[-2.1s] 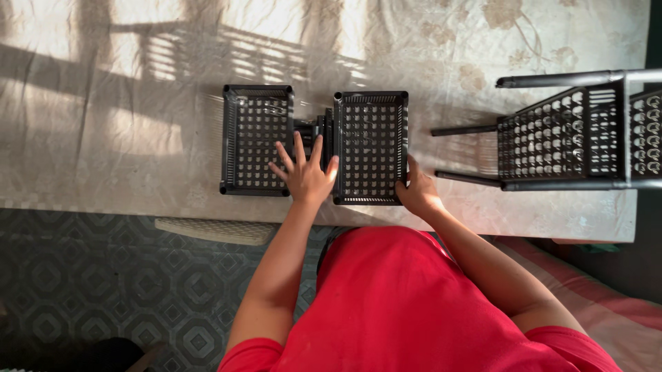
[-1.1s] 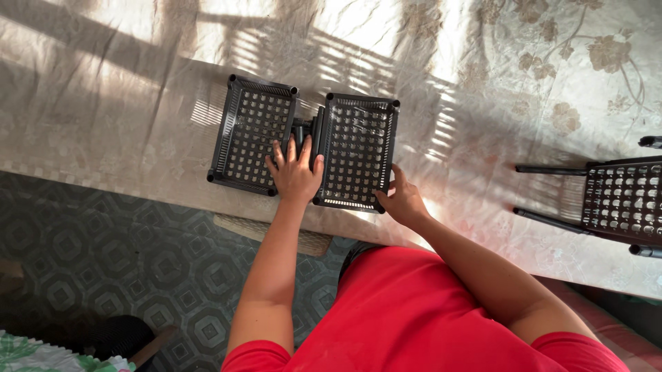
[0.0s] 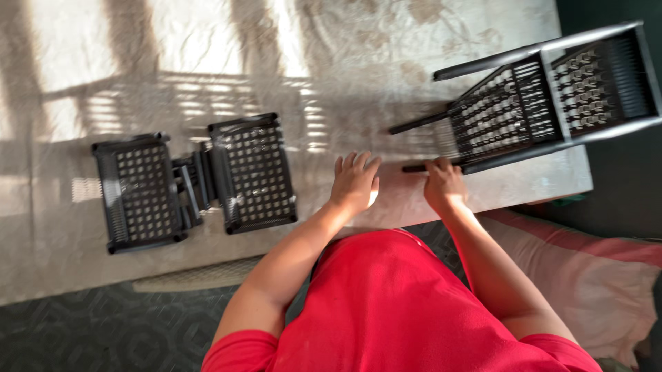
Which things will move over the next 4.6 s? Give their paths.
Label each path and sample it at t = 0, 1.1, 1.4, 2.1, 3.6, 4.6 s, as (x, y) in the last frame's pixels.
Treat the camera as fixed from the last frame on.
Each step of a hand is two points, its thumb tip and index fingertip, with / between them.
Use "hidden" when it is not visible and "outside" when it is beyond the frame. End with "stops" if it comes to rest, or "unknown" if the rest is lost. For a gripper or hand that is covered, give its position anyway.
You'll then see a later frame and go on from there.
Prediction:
short black plastic tube: (426, 167) (328, 160) (316, 162) (305, 161) (377, 149) (377, 149)
short black plastic tube: (418, 122) (302, 154) (300, 159) (293, 161) (363, 151) (363, 151)
short black plastic tube: (512, 157) (512, 157) (512, 157) (512, 157) (506, 141) (386, 156)
left hand: (375, 181)/(377, 159) (309, 178)/(303, 183) (311, 185)/(302, 188) (306, 186)/(296, 172) (478, 155)/(478, 137) (378, 159)/(370, 142)
right hand: (429, 177)/(423, 162) (325, 159)/(331, 146) (313, 162)/(318, 149) (309, 169)/(314, 149) (533, 147)/(555, 99) (502, 158)/(515, 127)

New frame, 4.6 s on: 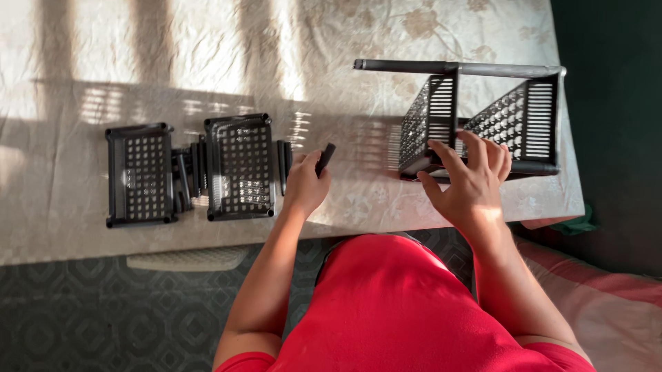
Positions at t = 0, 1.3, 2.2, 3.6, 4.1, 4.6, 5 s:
black perforated plastic tray: (514, 122) (514, 122) (514, 122) (514, 122) (513, 118) (522, 116) (541, 94)
short black plastic tube: (322, 162) (300, 148) stops
short black plastic tube: (398, 66) (398, 67) (380, 82) (303, 152) stops
short black plastic tube: (512, 167) (512, 167) (512, 167) (512, 167) (498, 158) (503, 158) (485, 157)
short black plastic tube: (507, 70) (507, 70) (507, 70) (507, 70) (492, 65) (500, 65) (497, 63)
short black plastic tube: (478, 102) (478, 102) (478, 102) (478, 102) (468, 104) (456, 113) (439, 113)
left hand: (325, 166)/(320, 150) (415, 88)/(427, 56) (387, 86)/(381, 91) (417, 157)/(418, 138) (439, 168)/(442, 152) (430, 169)/(437, 152) (432, 99)/(431, 78)
right hand: (422, 173)/(431, 145) (429, 113)/(447, 79) (428, 121)/(444, 86) (460, 157)/(468, 135) (454, 167)/(457, 150) (458, 168)/(456, 148) (469, 90)/(470, 69)

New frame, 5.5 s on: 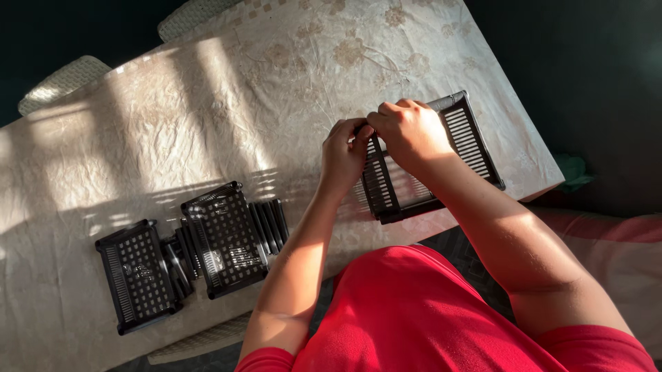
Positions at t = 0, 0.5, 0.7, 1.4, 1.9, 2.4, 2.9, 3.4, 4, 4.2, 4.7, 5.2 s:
black perforated plastic tray: (376, 178) (379, 178) (379, 179) (379, 181) (373, 181) (363, 180) (363, 200) (365, 209) (369, 202) (374, 184) (364, 170) (343, 173)
black perforated plastic tray: (465, 139) (467, 139) (467, 140) (467, 138) (469, 136) (454, 148) (453, 157) (457, 160) (458, 152) stops
short black plastic tube: (434, 205) (437, 203) (437, 205) (439, 205) (439, 204) (445, 201) (448, 216) (453, 220) (459, 215) (460, 203) (452, 201) (449, 200)
short black plastic tube: (429, 106) (434, 105) (436, 105) (429, 106) (410, 113) (403, 117) (404, 130) (407, 136) (408, 129) (417, 117) (422, 113) (420, 113)
left hand: (369, 126)/(369, 121) (370, 129)/(366, 125) (369, 131)/(368, 127) (366, 134)/(364, 131) (361, 135)/(359, 129) (336, 167)/(343, 162) (348, 158)/(363, 162) (351, 158)/(360, 169) (378, 230)/(365, 212) (393, 224)/(378, 201) (377, 216)/(356, 194) (366, 222)/(357, 220)
right hand: (379, 131)/(378, 127) (376, 133)/(375, 127) (378, 133)/(379, 129) (377, 143)/(372, 131) (378, 148)/(368, 126) (426, 260)/(420, 258) (383, 173)/(372, 160) (376, 173)/(373, 169) (407, 228)/(395, 208) (400, 219)/(394, 208) (396, 225)/(396, 216) (396, 224)/(394, 213)

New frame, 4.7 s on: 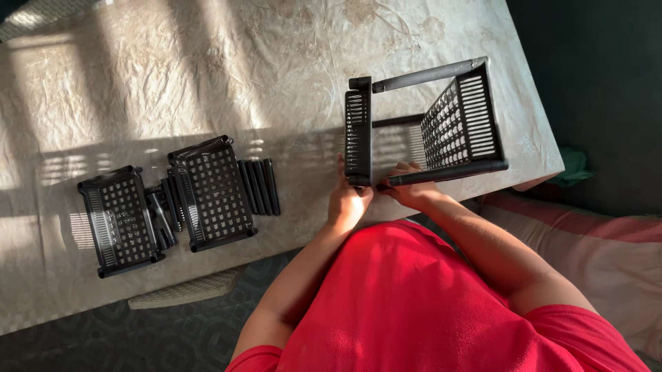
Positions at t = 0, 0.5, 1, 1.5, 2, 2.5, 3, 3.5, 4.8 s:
black perforated plastic tray: (358, 134) (337, 137) (304, 158) (328, 159) (328, 158) (321, 157) (307, 162) stops
black perforated plastic tray: (460, 122) (458, 121) (445, 127) (445, 127) (445, 127) (445, 127) (445, 127) (485, 107) (456, 129)
short black plastic tube: (443, 174) (440, 172) (455, 170) (455, 170) (455, 170) (455, 170) (420, 174) (458, 163) hidden
left hand: (365, 183)/(345, 157) (354, 188)/(345, 185) (301, 204)/(300, 192) (300, 206)/(284, 192) (304, 213)/(284, 196) (308, 213)/(295, 194) (386, 198)/(382, 169) (479, 172)/(474, 159) (367, 137)/(348, 113)
right hand: (385, 194)/(385, 185) (385, 193)/(383, 181) (364, 178)/(367, 161) (347, 206)/(357, 191) (346, 199)/(353, 184) (363, 203)/(368, 185) (477, 187)/(482, 172) (493, 169)/(492, 149) (453, 166)/(459, 144)

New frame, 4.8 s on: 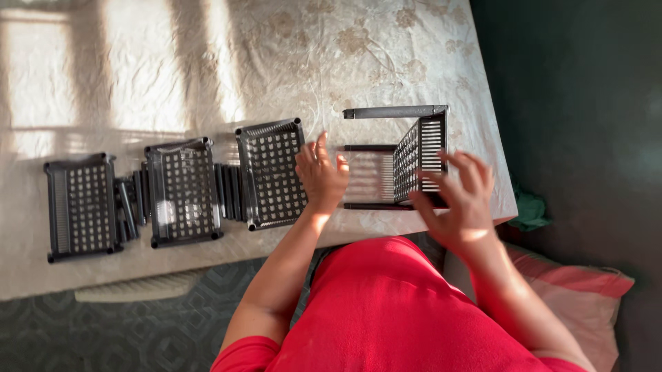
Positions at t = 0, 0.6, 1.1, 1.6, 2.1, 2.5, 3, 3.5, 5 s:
black perforated plastic tray: (421, 160) (433, 165) (449, 155) (457, 159) (473, 177) (450, 149) (456, 176) (455, 178) (441, 167)
short black plastic tube: (390, 112) (409, 111) (378, 144) (399, 164) (506, 155) stops
short black plastic tube: (369, 148) (398, 150) (392, 139) (403, 143) (407, 152) (376, 109) (404, 136) (374, 149) hidden
short black plastic tube: (370, 206) (378, 207) (389, 199) (400, 203) (413, 216) (393, 157) (394, 154) (395, 151) (411, 128)
left hand: (340, 158)/(325, 133) (406, 118)/(411, 109) (359, 138)/(347, 138) (371, 155)/(355, 141) (399, 157)/(398, 148) (386, 111)/(383, 99) (416, 137)/(412, 127) (375, 155)/(368, 145) (413, 134)/(415, 117)
right hand: (415, 191)/(422, 173) (447, 120)/(446, 103) (465, 110)/(465, 88) (465, 115)/(463, 95) (497, 141)/(490, 122) (521, 172)/(519, 135) (456, 159)/(460, 125) (440, 149)/(453, 107) (455, 218)/(461, 185)

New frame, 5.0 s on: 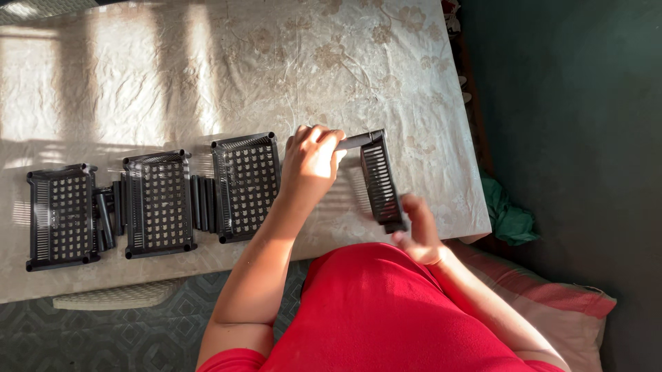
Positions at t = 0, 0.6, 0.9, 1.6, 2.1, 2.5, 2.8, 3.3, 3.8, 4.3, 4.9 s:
black perforated plastic tray: (381, 183) (383, 200) (381, 200) (388, 198) (386, 199) (373, 208) (385, 205) (366, 166) (370, 163) (366, 183) (348, 173)
short black plastic tube: (341, 145) (354, 156) (351, 156) (309, 180) (311, 183) (313, 188) (313, 188) (313, 188) (313, 188) hidden hidden
small black plastic end cap: hidden hidden hidden hidden hidden hidden (348, 164) (362, 174) (373, 179) (360, 269) hidden
left hand: (342, 151)/(343, 135) (354, 161)/(354, 146) (353, 159)/(348, 148) (313, 166)/(303, 157) (335, 170)/(317, 151) (386, 201)/(362, 146) (357, 188)/(352, 151) (366, 186)/(349, 152) (372, 194)/(360, 161) (341, 180)/(329, 148) (313, 183)/(299, 160)
right hand: (394, 234)/(399, 202) (377, 164)/(383, 132) (375, 166)/(379, 139) (386, 166)/(389, 138) (383, 169)/(387, 139) (381, 170)/(372, 144) (383, 172)/(378, 155) (364, 184)/(369, 170) (376, 187)/(383, 179) (388, 190)/(377, 175) (370, 210)/(366, 203)

